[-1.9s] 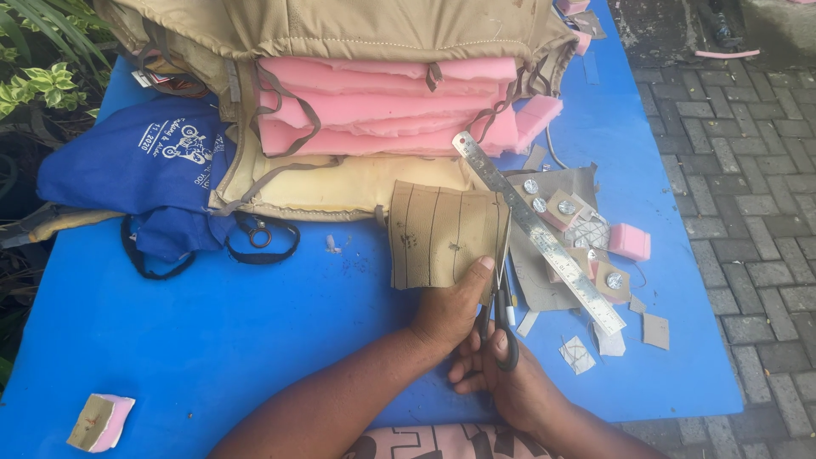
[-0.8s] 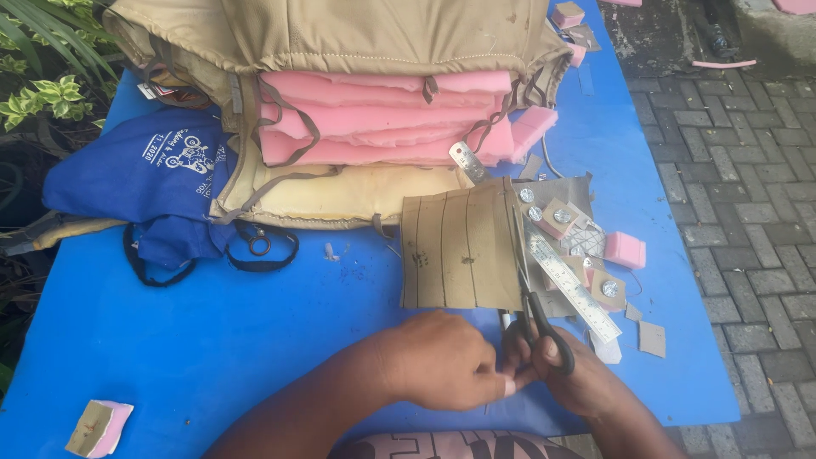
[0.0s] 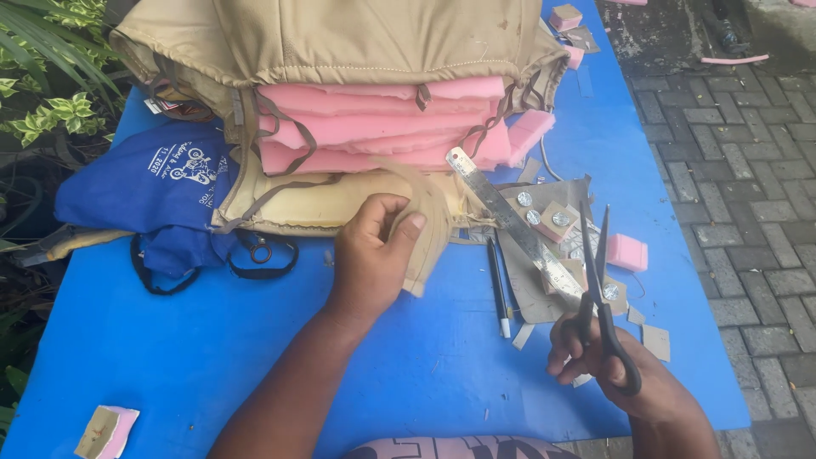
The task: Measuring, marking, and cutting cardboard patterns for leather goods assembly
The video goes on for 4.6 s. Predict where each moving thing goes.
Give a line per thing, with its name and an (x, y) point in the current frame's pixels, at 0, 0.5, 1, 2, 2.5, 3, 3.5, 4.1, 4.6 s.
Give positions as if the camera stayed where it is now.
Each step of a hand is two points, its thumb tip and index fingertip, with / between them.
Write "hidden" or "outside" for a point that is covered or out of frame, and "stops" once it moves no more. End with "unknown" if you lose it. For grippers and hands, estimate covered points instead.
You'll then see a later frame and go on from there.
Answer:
tan leather piece with marked lines: (425, 227) (354, 204) (421, 228) (433, 279) (418, 291) (415, 307) (443, 300) stops
black-handled scissors: (598, 298) (512, 310) (525, 291) (524, 327) (517, 334) (525, 348) (524, 335) (549, 356) (519, 333)
left hand: (417, 219)/(408, 209) (429, 233)/(427, 221) (471, 288)/(461, 279) (422, 224)/(416, 230) (392, 213)/(406, 209) (388, 220)/(406, 205) (412, 220)/(423, 225) (417, 226)/(423, 231) (444, 283)/(450, 227)
right hand: (611, 364)/(575, 356) (525, 375)/(508, 371) (527, 343)/(511, 351) (538, 393)/(538, 384) (530, 390)/(554, 372) (550, 406)/(551, 392) (561, 401)/(548, 388) (583, 421)/(578, 404) (541, 390)/(545, 382)

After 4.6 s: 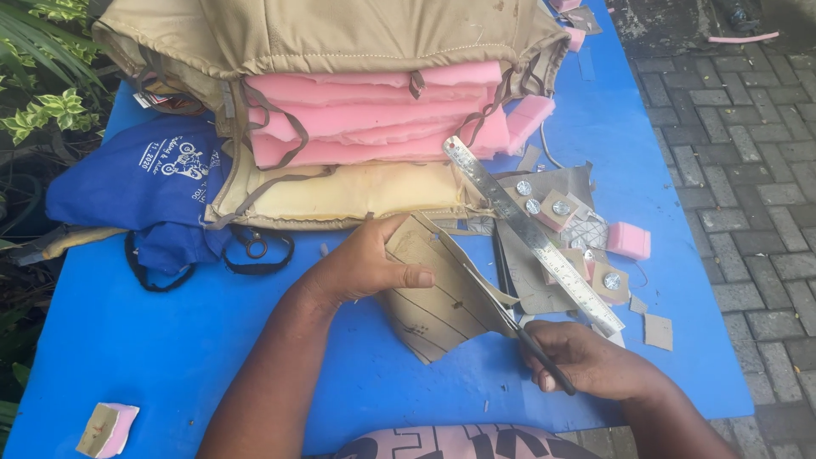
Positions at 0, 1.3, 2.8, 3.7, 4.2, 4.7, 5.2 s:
tan leather piece with marked lines: (440, 293) (454, 287) (459, 294) (453, 292) (457, 298) stops
black-handled scissors: (515, 326) (509, 321) (506, 326) (501, 319) (499, 324) (495, 312) (488, 311)
left hand: (436, 278)/(443, 219) (444, 268)/(445, 228) (448, 277)/(452, 210) (449, 271)/(439, 187) (454, 275)/(443, 187) (454, 282)/(444, 186) (449, 269)/(441, 193)
right hand: (537, 384)/(542, 375) (522, 375)/(530, 362) (517, 375)/(509, 370) (504, 367)/(508, 365) (502, 372)/(504, 364) (501, 366)/(504, 363) (516, 368)/(479, 353)

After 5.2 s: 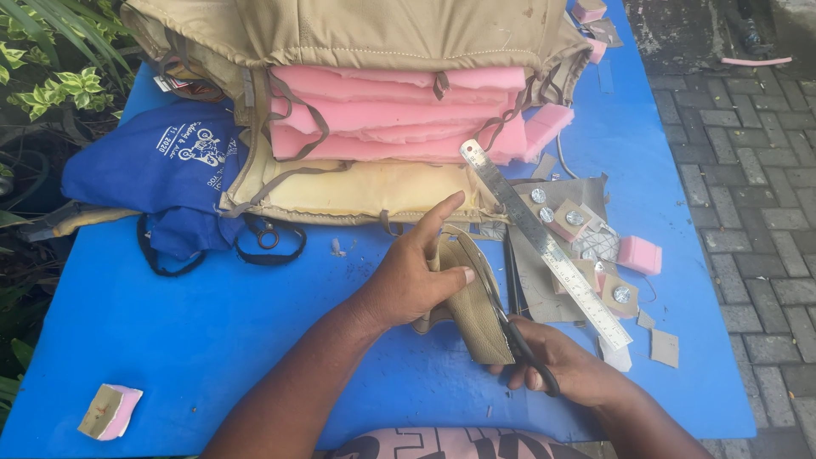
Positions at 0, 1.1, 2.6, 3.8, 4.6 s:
tan leather piece with marked lines: (473, 303) (475, 307) (474, 314) (465, 316) (473, 322)
left hand: (467, 273)/(464, 196) (475, 278)/(470, 192) (481, 290)/(469, 199) (467, 281)/(469, 281) (471, 284)/(482, 284)
right hand: (531, 376)/(490, 359) (520, 375)/(492, 360) (514, 360)/(511, 359) (496, 373)/(508, 355) (494, 369)/(517, 359)

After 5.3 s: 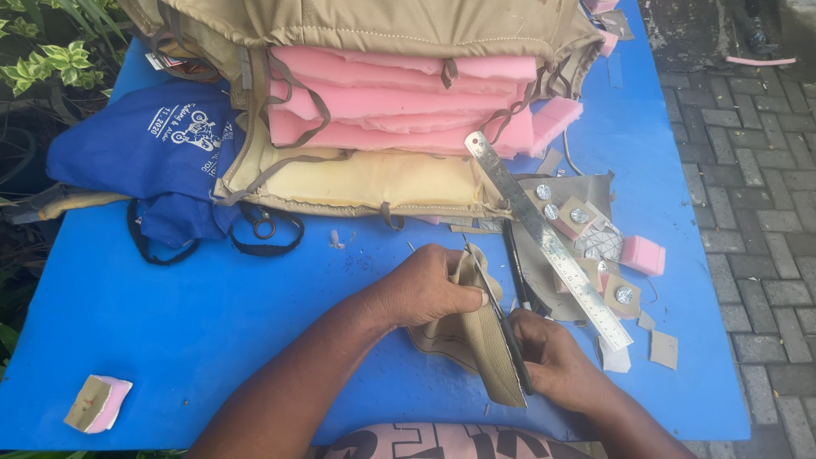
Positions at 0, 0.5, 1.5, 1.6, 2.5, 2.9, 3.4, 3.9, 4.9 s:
tan leather piece with marked lines: (477, 331) (469, 322) (462, 323) (462, 327) (458, 331) (459, 335) (461, 342) (460, 344) (504, 368)
black-handled scissors: (501, 316) (508, 314) (512, 310) (515, 308) (506, 311) (507, 305) (510, 308) (508, 306) (536, 321)
left hand: (473, 297)/(477, 301) (479, 279)/(448, 285) (472, 263)/(450, 277) (472, 261)/(441, 272) (483, 271)/(441, 279) (486, 273)/(449, 283) (482, 266)/(468, 285) (483, 272)/(461, 287) (505, 301)/(506, 296)
right hand: (497, 364)/(523, 360) (529, 368)/(519, 360) (538, 364)/(537, 364) (536, 361)/(522, 359) (511, 363)/(526, 355) (516, 358)/(530, 352) (525, 362)/(506, 352) (523, 360)/(528, 352) (598, 369)/(517, 370)

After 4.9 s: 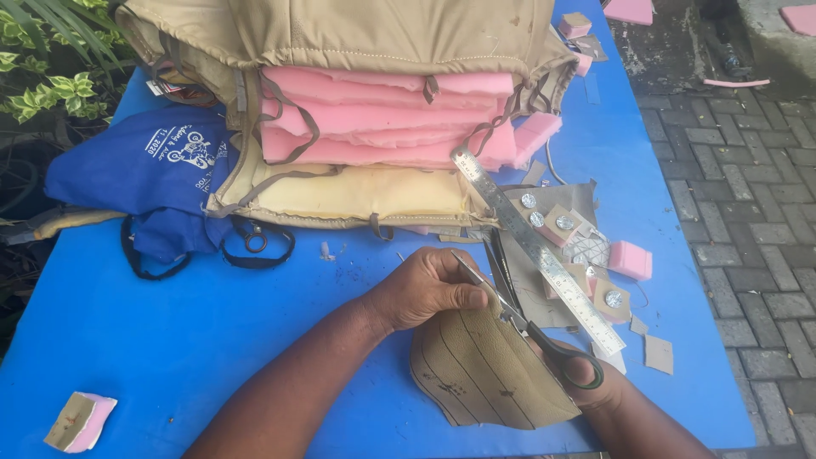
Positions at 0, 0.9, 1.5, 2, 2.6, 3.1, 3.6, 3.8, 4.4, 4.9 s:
tan leather piece with marked lines: (487, 367) (484, 368) (459, 303) (444, 282) (432, 280) (432, 280) (432, 280) (432, 280) (367, 300) (386, 289)
black-handled scissors: (520, 321) (510, 315) (554, 282) (514, 302) (427, 222) (370, 205) (334, 222) (323, 234) (288, 256) (288, 256)
steel ruler: (538, 251) (538, 251) (538, 251) (538, 251) (538, 251) (527, 243) (452, 322) (384, 311) (312, 306) (312, 306)
black pen with white tip: (502, 272) (502, 272) (502, 272) (502, 272) (502, 272) (502, 272) (502, 272) (502, 272) (502, 272) (455, 281)
grey leather sheet: (543, 265) (543, 265) (543, 265) (543, 265) (543, 265) (543, 265) (543, 265) (543, 265) (543, 265) (511, 276)
foam and leather block with crystal button: (527, 205) (527, 205) (527, 205) (527, 205) (527, 205) (527, 205) (527, 205) (527, 205) (527, 205) (484, 229)
foam and leather block with crystal button: (561, 226) (561, 226) (561, 226) (561, 226) (561, 226) (561, 226) (561, 226) (561, 226) (561, 226) (526, 245)
foam and leather block with crystal button: (567, 280) (567, 280) (567, 280) (567, 280) (567, 280) (567, 280) (567, 280) (567, 280) (567, 280) (532, 305)
foam and leather block with crystal button: (611, 301) (611, 301) (611, 301) (611, 301) (611, 301) (611, 301) (611, 301) (611, 301) (611, 301) (574, 325)
pink foam block: (630, 260) (630, 260) (630, 260) (630, 260) (630, 260) (630, 260) (630, 260) (630, 260) (630, 260) (601, 270)
left hand: (487, 301)/(488, 297) (486, 298)/(491, 289) (411, 228)/(429, 197) (426, 220)/(430, 201) (422, 238)/(425, 223) (352, 220)/(355, 206) (340, 223)/(320, 210) (325, 213)/(305, 210) (416, 249)/(422, 231) (391, 256)/(400, 236)
right hand: (582, 365)/(505, 374) (559, 364)/(541, 366) (580, 338)/(525, 344) (494, 350)/(504, 333) (513, 343)/(511, 319) (548, 287)/(546, 269) (459, 343)/(457, 293) (397, 352)/(384, 301) (373, 348)/(368, 314) (475, 314)/(463, 292)

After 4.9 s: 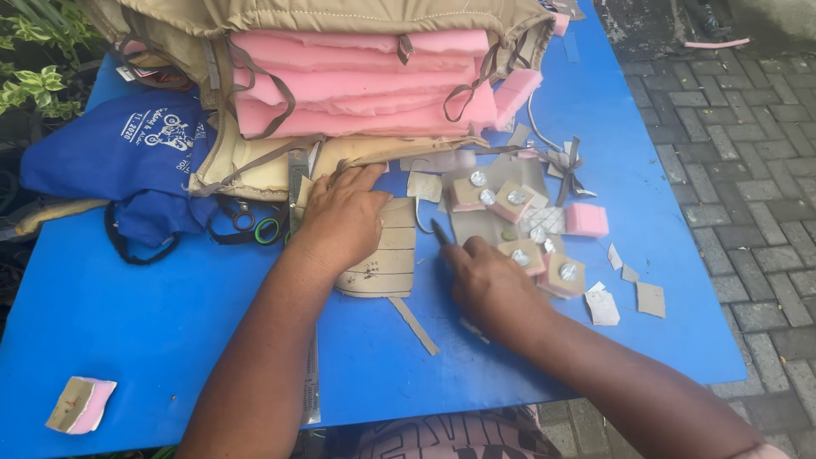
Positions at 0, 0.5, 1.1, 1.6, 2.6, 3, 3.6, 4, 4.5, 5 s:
tan leather piece with marked lines: (376, 252) (368, 260) (343, 236) stops
black pen with white tip: (442, 238) (433, 250) (512, 183) (527, 177) stops
grey leather sheet: (497, 227) (458, 287) (469, 268) stops
foam and leather block with crystal button: (471, 191) (430, 217) (434, 219) (448, 234) (418, 216) (405, 208) (405, 208) (405, 208) (405, 208) hidden
foam and leather block with crystal button: (513, 201) (475, 217) (474, 223) (474, 223) (474, 223) (474, 223) (474, 223) hidden hidden hidden
foam and leather block with crystal button: (522, 259) (505, 265) (481, 274) (481, 274) (481, 274) (474, 281) (464, 246) (464, 250) (462, 254) (455, 253)
foam and leather block with crystal button: (564, 275) (535, 309) (533, 298) stops
pink foam block: (587, 219) (544, 236) (539, 213) stops
needle with thread: hidden hidden hidden hidden hidden hidden (532, 238) (477, 221) (470, 222) (470, 214)
left hand: (379, 221)/(386, 201) (369, 187)/(390, 182) (416, 237)/(413, 220) (443, 238)/(446, 199) (472, 257)/(477, 238) (472, 294)/(477, 266) (472, 239)/(480, 215) (473, 223)/(478, 214) (469, 222)/(470, 225) (462, 209)/(465, 207)
right hand: (465, 271)/(452, 251) (473, 265)/(439, 235) (519, 191)/(518, 168) (483, 250)/(467, 217) (528, 256)/(522, 250) (540, 247)/(524, 238) (543, 209)/(529, 206) (484, 237)/(468, 237) (467, 239)/(461, 239) (465, 255)/(457, 207)

